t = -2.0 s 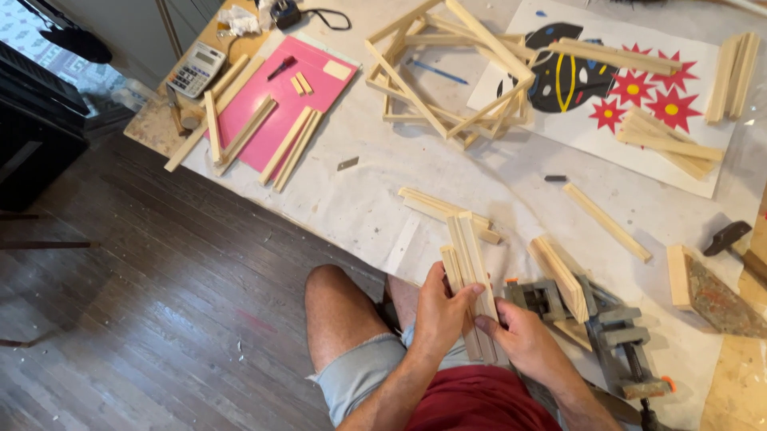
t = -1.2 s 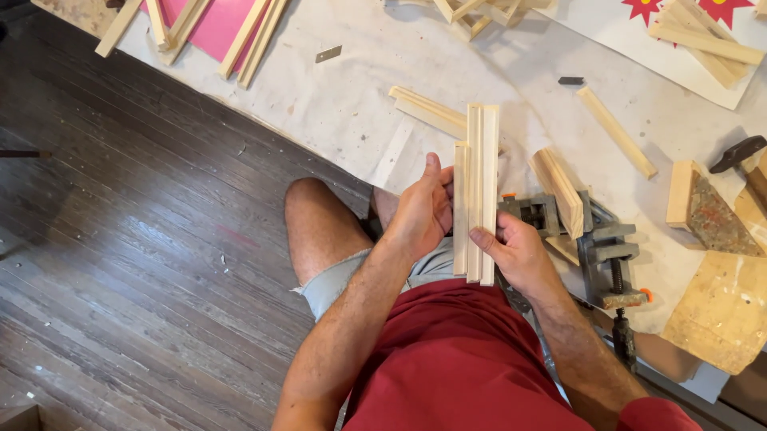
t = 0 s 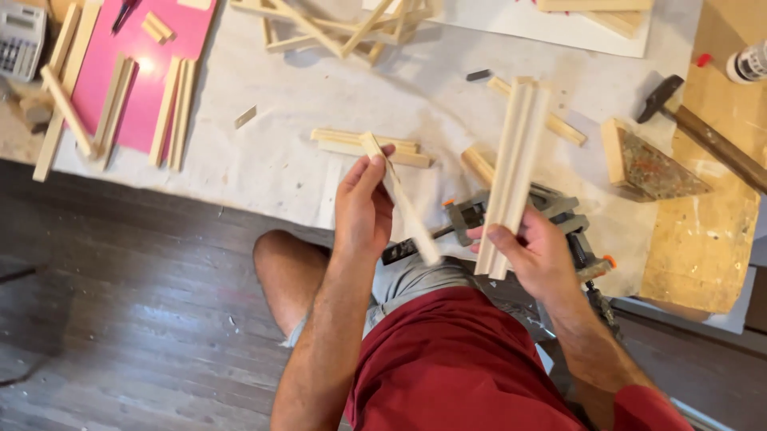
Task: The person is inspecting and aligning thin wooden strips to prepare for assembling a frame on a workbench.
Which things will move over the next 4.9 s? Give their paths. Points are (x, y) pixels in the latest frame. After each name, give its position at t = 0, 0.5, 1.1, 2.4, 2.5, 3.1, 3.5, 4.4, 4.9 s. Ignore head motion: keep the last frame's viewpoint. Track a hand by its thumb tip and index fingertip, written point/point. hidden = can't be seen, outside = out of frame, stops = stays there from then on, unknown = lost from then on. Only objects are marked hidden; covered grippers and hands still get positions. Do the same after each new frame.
long wooden strip: (520, 180) (622, 179) (644, 159) (588, 153) (578, 145) (500, 178) (453, 239) (395, 281) (391, 271)
long wooden strip: (503, 177) (606, 170) (631, 148) (571, 144) (559, 136) (353, 189) (338, 248) (386, 289) (384, 278)
short wooden strip: (400, 199) (525, 124) (526, 139) hidden hidden hidden hidden hidden hidden
left hand: (382, 158)/(389, 151) (497, 107)/(475, 85) (505, 113)/(542, 96) unknown
right hand: (488, 230)/(487, 219) (565, 223)/(561, 214) (593, 203)/(588, 198) (544, 189)/(541, 189) (533, 184)/(532, 180) (496, 202)/(484, 202) (468, 231)/(450, 216) (404, 301)/(386, 258) (395, 290)/(375, 251)

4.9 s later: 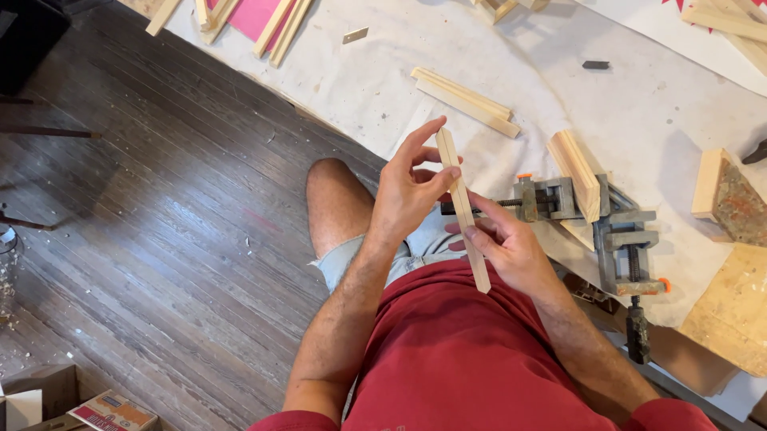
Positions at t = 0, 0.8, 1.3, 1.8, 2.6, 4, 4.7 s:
long wooden strip: (466, 210) (488, 170) (482, 58) (516, 73) stops
long wooden strip: (459, 212) (482, 170) (475, 63) (507, 77) stops
short mitered wooden strip: (461, 92) (461, 92) (461, 92) (459, 87) (428, 195) (435, 185) (437, 196)
short mitered wooden strip: (467, 109) (467, 109) (467, 109) (461, 99) (426, 204) (478, 175) (469, 195)
left hand: (457, 170)/(438, 117) (485, 116)/(484, 70) (431, 113)/(390, 75) (408, 169)/(395, 150) (427, 197)/(418, 182) (422, 186)/(412, 161) (437, 191)/(431, 163)
right hand: (462, 230)/(454, 187) (476, 213)/(487, 152) (505, 110)/(505, 76) (465, 119)/(485, 100) (435, 219)/(443, 198) (486, 196)/(480, 183) (480, 196)/(463, 195)

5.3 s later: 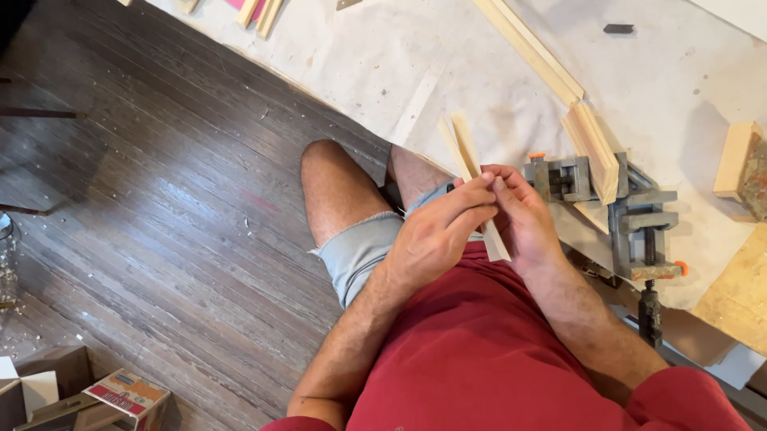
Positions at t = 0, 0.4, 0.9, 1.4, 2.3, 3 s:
short mitered wooden strip: (471, 188) (468, 195) (457, 202) (460, 196) (449, 206) (436, 212)
short mitered wooden strip: (482, 186) (476, 194) (464, 198) (467, 195) (458, 205) (445, 211)
left hand: (479, 211)/(499, 208) (474, 197)/(477, 180) (449, 173)/(422, 125) (460, 165)/(454, 120) (439, 168)/(439, 122) (422, 174)/(422, 129)
right hand: (496, 180)/(482, 168) (481, 200)/(475, 178) (461, 215)/(462, 192) (463, 208)/(466, 175) (445, 215)/(447, 182) (428, 218)/(427, 188)

